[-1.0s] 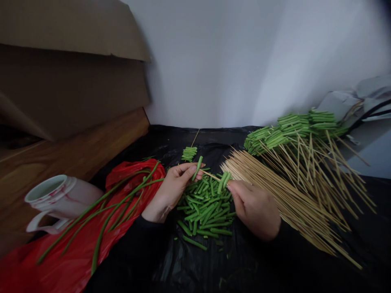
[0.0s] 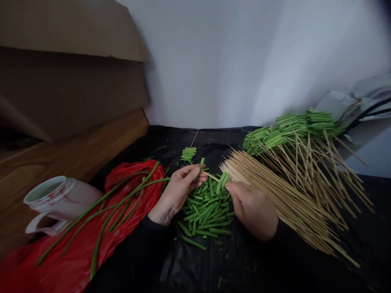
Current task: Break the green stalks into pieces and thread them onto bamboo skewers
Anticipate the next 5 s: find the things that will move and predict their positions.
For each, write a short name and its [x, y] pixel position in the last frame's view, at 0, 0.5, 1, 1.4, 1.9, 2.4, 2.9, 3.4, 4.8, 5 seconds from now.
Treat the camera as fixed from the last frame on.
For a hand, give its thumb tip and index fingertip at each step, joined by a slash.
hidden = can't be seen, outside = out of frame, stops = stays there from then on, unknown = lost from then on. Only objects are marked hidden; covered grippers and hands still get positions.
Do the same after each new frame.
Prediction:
short green stalk piece: [200, 168] [201, 169] [213, 175] [215, 179] [222, 174] [220, 176] [217, 179] stops
left hand: [204, 169]/[206, 169] [204, 171]/[207, 171] [217, 180]/[217, 182] [219, 182]/[218, 187] [188, 171]/[186, 174] [192, 178]/[191, 178] [198, 170]/[200, 168] [198, 169]/[200, 167] [202, 172]/[201, 172] [202, 173]/[201, 172]

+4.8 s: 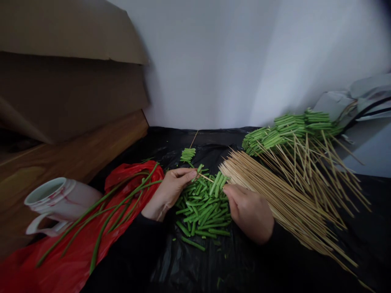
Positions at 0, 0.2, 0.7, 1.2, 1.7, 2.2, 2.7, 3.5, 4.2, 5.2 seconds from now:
short green stalk piece: [199, 171] [198, 171] [200, 170] [194, 170] [197, 170] [198, 173] [200, 174] [202, 175] [210, 181] [217, 178]
left hand: [200, 173]/[199, 172] [201, 174]/[199, 173] [201, 174]/[199, 171] [198, 170]/[198, 169] [199, 172]/[200, 171] [201, 175]/[201, 175] [203, 176]/[203, 176] [207, 178]/[206, 180] [207, 174]/[209, 181] [191, 185]/[191, 185]

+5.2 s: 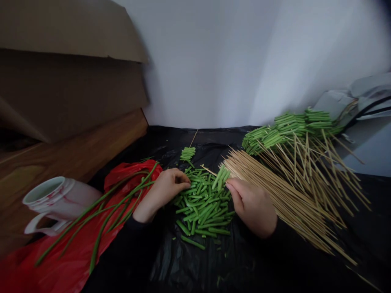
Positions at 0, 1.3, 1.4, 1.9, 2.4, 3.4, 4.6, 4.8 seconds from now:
short green stalk piece: hidden [192, 167] [192, 168] [193, 168] [196, 172] [199, 170] [204, 171] [210, 178]
left hand: [191, 184]/[191, 184] [193, 170]/[193, 166] [193, 169]/[193, 166] [194, 170]/[193, 167] [198, 173]/[197, 170] [200, 172]/[200, 174] [209, 177]/[208, 180] [214, 180]/[213, 183]
right hand: [230, 185]/[226, 188] [230, 187]/[222, 185] [230, 188]/[222, 185] [231, 190]/[222, 184] stops

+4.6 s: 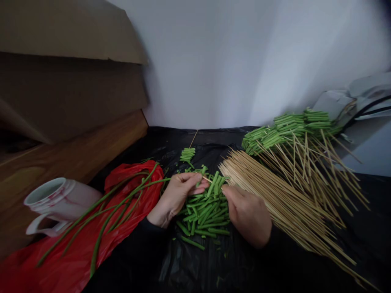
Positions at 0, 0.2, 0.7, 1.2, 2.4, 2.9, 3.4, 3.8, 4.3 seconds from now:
bamboo skewer with green stalk pieces: [217, 185] [216, 183] [223, 174] [221, 178] [214, 180] [215, 182] stops
short green stalk piece: [203, 172] [209, 179] [217, 172] [215, 176] [208, 179] [209, 180] stops
left hand: [208, 177]/[208, 181] [213, 180]/[212, 184] [192, 167]/[192, 171] [194, 191]/[192, 189] [191, 172]/[193, 168] [193, 173]/[194, 169] [195, 173]/[195, 170] [194, 172]/[195, 170] [195, 175]/[196, 175]
right hand: [230, 194]/[221, 192] [229, 193]/[219, 189] [234, 184]/[227, 180] [232, 186]/[225, 181] [230, 191]/[220, 185] stops

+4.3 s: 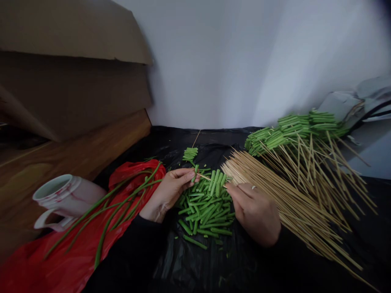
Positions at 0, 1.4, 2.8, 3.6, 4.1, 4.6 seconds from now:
bamboo skewer with green stalk pieces: [218, 183] [220, 187] [227, 178] [229, 177] [230, 175] [228, 177]
left hand: [199, 174]/[199, 174] [205, 180]/[203, 179] [200, 176]/[198, 174] [205, 186]/[202, 185] [202, 186]/[201, 184] [201, 171]/[200, 168]
right hand: [235, 191]/[225, 185] [237, 193]/[229, 200] [241, 185]/[234, 185] stops

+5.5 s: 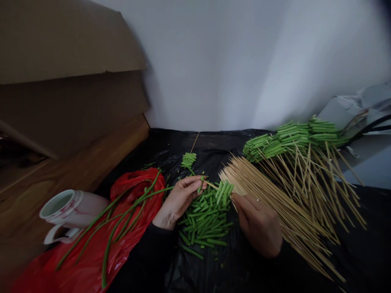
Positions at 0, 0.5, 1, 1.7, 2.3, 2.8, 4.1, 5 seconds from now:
short green stalk piece: [201, 183] [201, 182] [203, 183] [206, 184] [207, 186] [209, 187] [216, 188] [218, 194]
left hand: [204, 183]/[204, 178] [203, 181]/[204, 178] [205, 184]/[206, 183] [206, 185]/[207, 184] [208, 187]/[209, 186] [210, 189]/[211, 188] [217, 193]/[217, 190] [218, 194]/[218, 198]
right hand: [239, 203]/[229, 197] [239, 202]/[230, 197] [238, 204]/[229, 200] [236, 205]/[230, 208] [235, 205]/[231, 209] [236, 204]/[233, 211] [235, 202]/[231, 204] [234, 205]/[229, 211]

